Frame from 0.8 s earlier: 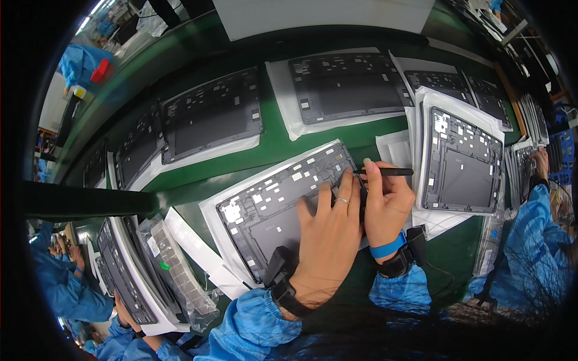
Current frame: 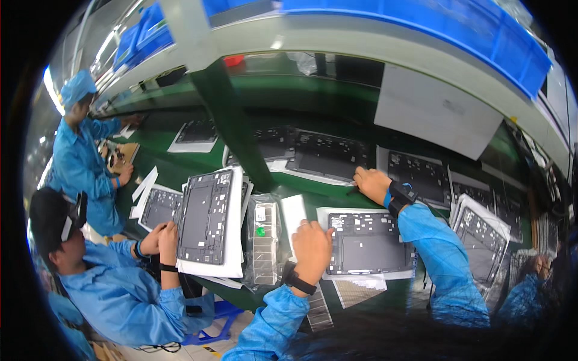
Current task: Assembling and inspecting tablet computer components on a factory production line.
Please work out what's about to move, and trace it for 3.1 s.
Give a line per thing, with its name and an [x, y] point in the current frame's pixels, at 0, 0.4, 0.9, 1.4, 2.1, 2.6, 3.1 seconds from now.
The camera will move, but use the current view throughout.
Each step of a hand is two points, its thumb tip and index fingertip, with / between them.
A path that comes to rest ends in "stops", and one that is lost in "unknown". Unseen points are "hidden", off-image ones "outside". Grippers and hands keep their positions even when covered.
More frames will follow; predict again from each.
dark tablet housing on white foam sheet: [368, 244] [368, 235] [320, 263] [321, 276] [331, 263] [364, 166] [300, 149]
dark tablet housing on white foam sheet: [327, 155] [329, 153] [323, 148] [320, 156] [328, 146] [467, 189] [498, 272]
black tweezers: [356, 189] [346, 177] hidden hidden hidden [520, 177] hidden
left hand: [331, 231]/[316, 231] [331, 222]/[324, 217] [262, 261]/[254, 253] [262, 289]/[254, 283] [267, 266]/[260, 254] [304, 142]/[301, 132] [268, 128]/[263, 122]
right hand: [357, 186]/[360, 181] [351, 182]/[349, 172] [338, 171]/[342, 167] [326, 160]/[340, 143] [347, 127]/[362, 130] [508, 182]/[512, 187] [531, 263]/[532, 263]

